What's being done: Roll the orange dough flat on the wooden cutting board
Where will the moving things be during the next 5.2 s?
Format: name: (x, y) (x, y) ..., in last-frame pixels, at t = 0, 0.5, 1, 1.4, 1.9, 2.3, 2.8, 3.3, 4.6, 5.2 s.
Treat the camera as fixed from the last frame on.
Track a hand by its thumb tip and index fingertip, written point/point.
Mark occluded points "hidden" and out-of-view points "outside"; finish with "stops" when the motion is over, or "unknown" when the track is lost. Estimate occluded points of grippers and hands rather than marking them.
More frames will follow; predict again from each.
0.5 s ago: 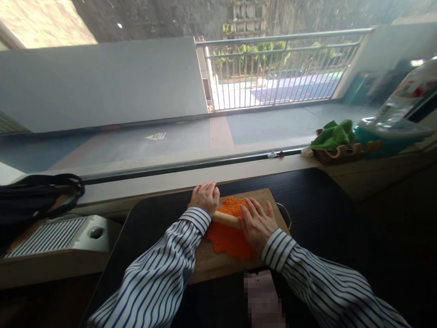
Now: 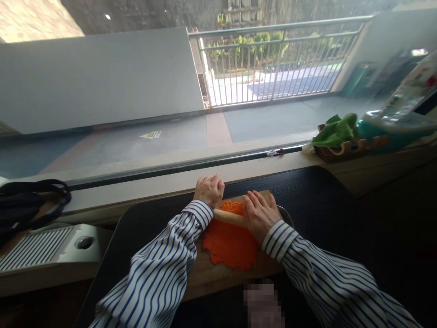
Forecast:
wooden rolling pin: (229, 218) (224, 232) (227, 220) (228, 221) (225, 236) (222, 250) (217, 269) (226, 283) (246, 228) (248, 232)
left hand: (221, 181)/(221, 176) (212, 202)/(212, 193) (218, 185)/(216, 178) (219, 189)/(216, 182) (214, 212)/(209, 200) (209, 235)/(198, 216) (205, 275)/(195, 249) (208, 291)/(206, 276) (232, 219)/(230, 218) (238, 241)/(236, 233)
right hand: (245, 207)/(243, 196) (235, 240)/(235, 220) (242, 216)/(241, 203) (241, 219)/(241, 204) (240, 247)/(232, 228) (243, 273)/(229, 255) (248, 292)/(232, 277) (254, 281)/(243, 269) (255, 202)/(249, 195) (263, 212)/(261, 212)

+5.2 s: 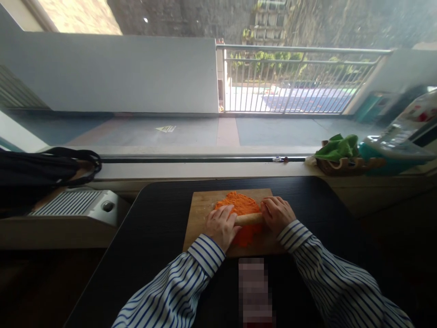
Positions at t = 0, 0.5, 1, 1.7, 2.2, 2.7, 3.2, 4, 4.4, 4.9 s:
wooden rolling pin: (247, 219) (242, 201) (241, 201) (248, 207) (244, 202) (249, 209) (246, 202) (249, 209) (249, 209) (248, 204)
left hand: (238, 224)/(237, 217) (240, 205)/(234, 201) (235, 196)/(228, 189) (247, 212)/(241, 198) (242, 201)/(235, 189) (252, 220)/(244, 202) (247, 205)/(238, 191) (249, 216)/(243, 201) (248, 215)/(245, 203) (248, 205)/(244, 196)
right hand: (263, 204)/(261, 205) (248, 183)/(244, 180) (243, 181)/(241, 175) (257, 193)/(256, 183) (249, 185)/(246, 176) (261, 200)/(259, 191) (254, 189)/(253, 179) (260, 202)/(261, 192) (260, 205)/(261, 196) (259, 197)/(262, 188)

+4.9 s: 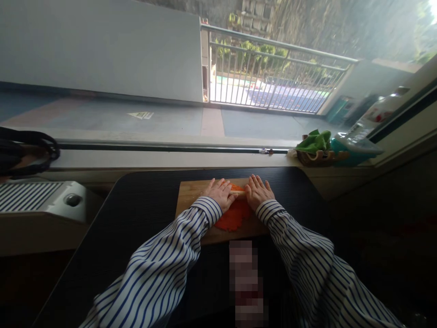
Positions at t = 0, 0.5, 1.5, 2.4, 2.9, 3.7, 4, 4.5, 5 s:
wooden rolling pin: (236, 193) (238, 200) (238, 200) (236, 207) (236, 205) (234, 213) (235, 210) (228, 213) (228, 218)
left hand: (236, 194)/(232, 186) (237, 206)/(233, 194) (236, 205)/(234, 194) (234, 217)/(233, 202) (235, 214)/(234, 199) (223, 218)/(226, 203) (221, 217)/(221, 211) (224, 223)/(216, 222) (218, 212)/(214, 201)
right hand: (247, 186)/(249, 178) (248, 205)/(251, 193) (249, 208)/(250, 193) (248, 224)/(250, 206) (249, 216)/(248, 199) (257, 224)/(246, 214) (257, 212)/(246, 206) (243, 203)/(231, 197) (227, 191)/(220, 182)

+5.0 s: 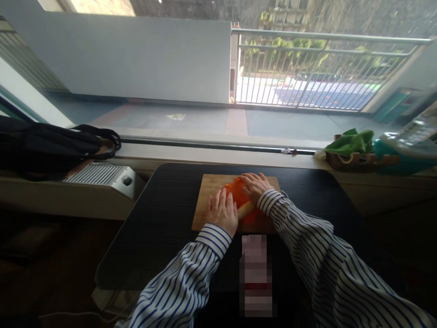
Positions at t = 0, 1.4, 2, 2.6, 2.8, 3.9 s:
wooden rolling pin: (243, 210) (245, 211) (246, 211) (237, 202) stops
left hand: (234, 203)/(231, 193) (239, 207)/(233, 193) (244, 211)/(236, 195) (227, 188)/(222, 180) (232, 197)/(227, 186) (231, 192)/(226, 180)
right hand: (244, 185)/(238, 176) (245, 188)/(242, 175) (249, 190)/(246, 178) (236, 173)/(238, 163) (240, 183)/(244, 171) (239, 181)/(243, 171)

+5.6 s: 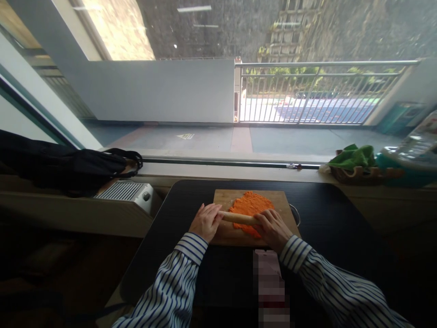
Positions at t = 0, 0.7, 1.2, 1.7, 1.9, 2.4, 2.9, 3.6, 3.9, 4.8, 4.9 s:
wooden rolling pin: (239, 219) (237, 217) (238, 215) (241, 212) (241, 212) (241, 214) (240, 214) (239, 214) (236, 214) (241, 208) (241, 207)
left hand: (222, 214)/(223, 207) (222, 198)/(219, 193) (226, 194)/(223, 187) (230, 189)/(228, 182) (231, 188)/(229, 181) (230, 191)/(227, 187) (230, 192)/(227, 185) (228, 198)/(225, 195) (224, 199)/(220, 194) (231, 187)/(229, 180) (232, 185)/(229, 179)
right hand: (256, 225)/(254, 219) (247, 225)/(242, 213) (249, 222)/(240, 212) (250, 217)/(245, 209) (252, 215)/(246, 208) (250, 218)/(246, 212) (251, 218)/(246, 211) (248, 221)/(248, 215) (247, 219)/(245, 216) (251, 207)/(250, 205) (251, 206)/(251, 205)

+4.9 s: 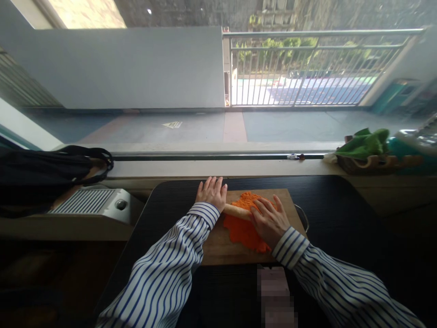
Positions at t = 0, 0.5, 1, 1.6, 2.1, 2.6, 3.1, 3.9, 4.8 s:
wooden rolling pin: (238, 212) (237, 214) (240, 206) (241, 202) (242, 204) (240, 208) (243, 203) stops
right hand: (251, 212)/(250, 210) (249, 218)/(248, 217) (252, 213)/(253, 210) (255, 207)/(253, 203) (255, 209)/(252, 206) (251, 212)/(251, 211) (230, 189)/(237, 179) (230, 191)/(236, 180) (231, 192)/(235, 181)

